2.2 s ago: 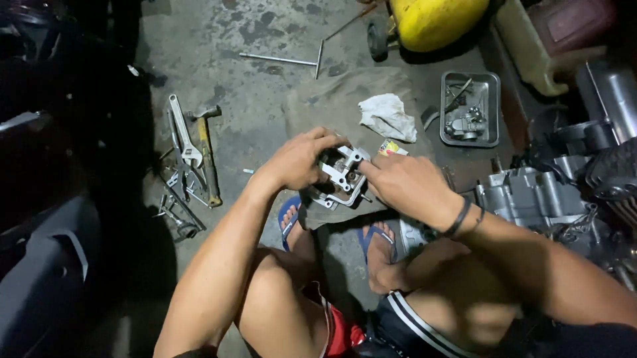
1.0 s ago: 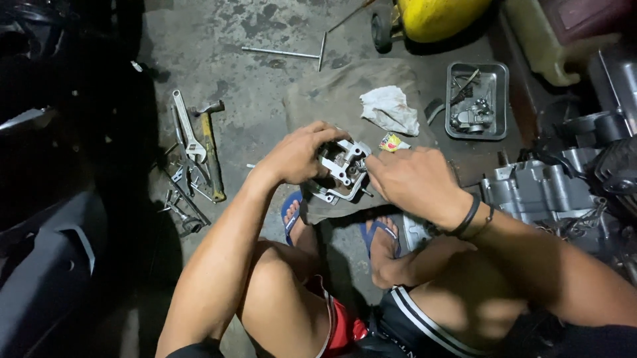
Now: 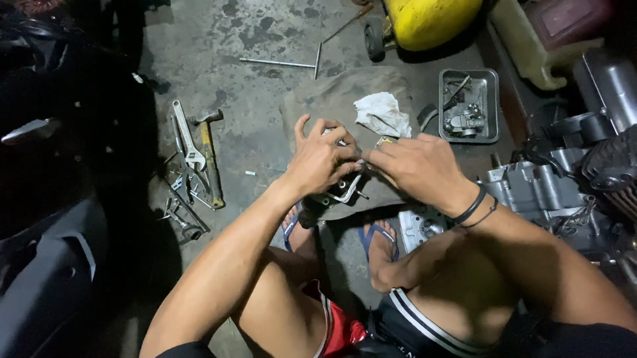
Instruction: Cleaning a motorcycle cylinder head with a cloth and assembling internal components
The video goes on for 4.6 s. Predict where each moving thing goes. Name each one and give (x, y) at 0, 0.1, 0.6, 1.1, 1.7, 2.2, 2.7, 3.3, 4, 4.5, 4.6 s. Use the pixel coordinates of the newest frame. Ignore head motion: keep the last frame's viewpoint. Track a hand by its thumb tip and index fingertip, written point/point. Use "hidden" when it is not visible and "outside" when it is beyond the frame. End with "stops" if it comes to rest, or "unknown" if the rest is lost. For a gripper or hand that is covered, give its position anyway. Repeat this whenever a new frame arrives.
left hand: (357, 168)/(352, 161) (358, 169)/(354, 161) (361, 172)/(357, 163) (363, 172)/(358, 164) (359, 176)/(361, 175) (360, 170)/(356, 163) (360, 182)/(363, 170) (361, 183)/(354, 173) (355, 182)/(355, 174) (354, 169)/(355, 166) (355, 170)/(357, 168)
right hand: (370, 161)/(377, 160) (369, 160)/(378, 161) (361, 160)/(376, 160) (366, 160)/(385, 167) (364, 169)/(381, 166) (370, 163)/(390, 167) (370, 171)/(387, 170) (364, 169)/(385, 183) (361, 172)/(379, 168) (364, 173)/(379, 161) (364, 168)/(375, 158)

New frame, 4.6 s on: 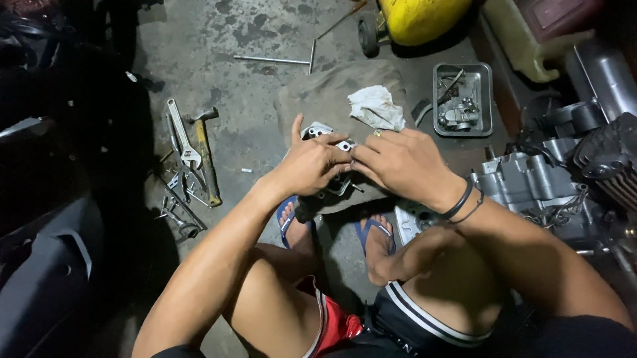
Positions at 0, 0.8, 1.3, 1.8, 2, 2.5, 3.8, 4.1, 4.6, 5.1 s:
left hand: (347, 168)/(348, 166) (349, 168)/(350, 164) (352, 173)/(351, 161) (349, 167)/(350, 163) (351, 171)/(350, 165) (350, 163)/(347, 163) (348, 161)/(350, 138) (349, 162)/(349, 148) (349, 158)/(347, 154) (347, 160)/(353, 141)
right hand: (354, 165)/(364, 155) (354, 163)/(372, 159) (352, 160)/(369, 155) (357, 163)/(366, 150) (355, 165)/(361, 151) (352, 157)/(369, 149) (361, 155)/(354, 142) (351, 155)/(366, 148) (348, 151)/(370, 148) (356, 158)/(357, 145)

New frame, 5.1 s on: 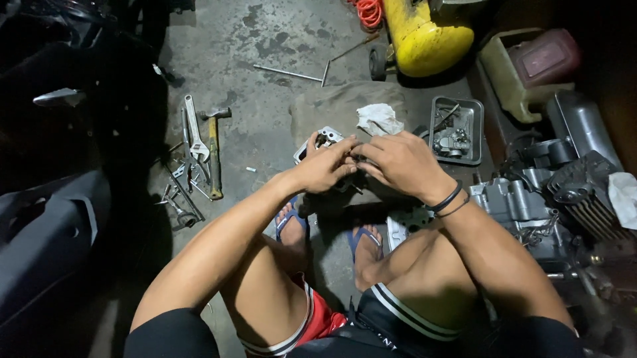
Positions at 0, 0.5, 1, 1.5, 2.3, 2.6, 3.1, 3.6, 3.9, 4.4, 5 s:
left hand: (351, 168)/(358, 152) (358, 174)/(347, 162) (354, 171)/(352, 166) (351, 165)/(354, 138) (310, 163)/(299, 146) (308, 161)/(299, 138) (322, 149)/(321, 126) (308, 143)/(305, 128) (305, 147)/(303, 130) (308, 149)/(306, 134) (309, 150)/(306, 136)
right hand: (361, 165)/(363, 153) (357, 162)/(364, 156) (360, 161)/(376, 160) (365, 167)/(370, 156) (370, 164)/(378, 161) (366, 164)/(374, 167) (367, 170)/(368, 161) (370, 162)/(371, 165) (371, 165)/(373, 167) (363, 167)/(366, 169) (370, 166)/(371, 168)

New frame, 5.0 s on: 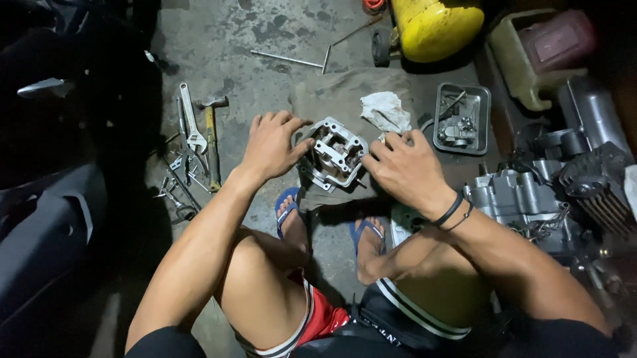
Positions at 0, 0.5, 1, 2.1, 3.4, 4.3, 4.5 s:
left hand: (310, 141)/(307, 126) (311, 142)/(310, 126) (311, 143)/(310, 127) (316, 162)/(309, 139) (314, 165)/(306, 144) stops
right hand: (373, 158)/(375, 160) (373, 158)/(373, 158) (372, 153)/(383, 155) (389, 170)/(382, 168) (365, 168)/(365, 169) stops

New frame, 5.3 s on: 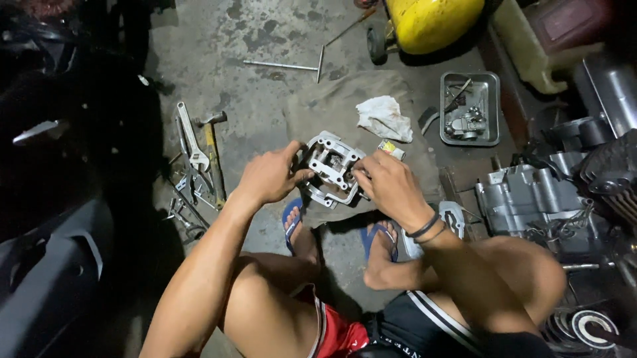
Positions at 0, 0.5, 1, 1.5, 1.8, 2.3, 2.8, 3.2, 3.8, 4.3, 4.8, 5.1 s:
right hand: (359, 172)/(362, 170) (363, 173)/(365, 173) (361, 171)/(365, 172) (360, 169)/(362, 169) (354, 178)/(354, 176) (356, 176)/(357, 175) (358, 179)/(359, 176) (361, 181)/(363, 178) (365, 185)/(368, 179) (356, 189)/(352, 176) (360, 177)/(353, 174) (358, 177)/(354, 175)

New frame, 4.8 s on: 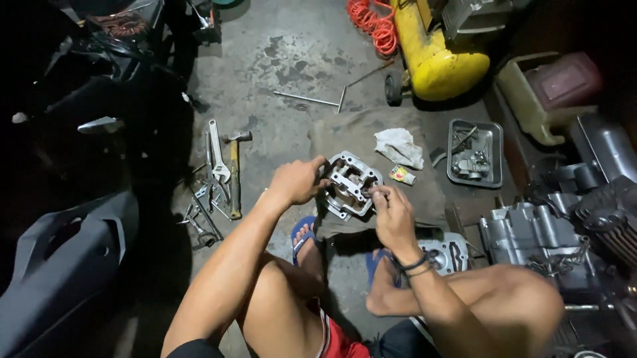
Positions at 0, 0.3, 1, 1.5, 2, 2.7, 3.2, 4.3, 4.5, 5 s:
left hand: (325, 183)/(319, 168) (329, 186)/(321, 168) (331, 186)/(320, 169) (331, 185)/(320, 168) (331, 185)/(319, 167) (332, 185)/(320, 168) (332, 184)/(321, 168) (327, 186)/(320, 166) (314, 190)/(307, 167) (310, 181)/(305, 162)
right hand: (375, 195)/(369, 193) (373, 196)/(369, 194) (382, 190)/(378, 189) (382, 193)/(375, 189) (389, 190)/(384, 186) (387, 191)/(382, 188) (386, 191)/(385, 188) (381, 185)/(382, 180) (380, 182)/(384, 179) (376, 181)/(386, 180)

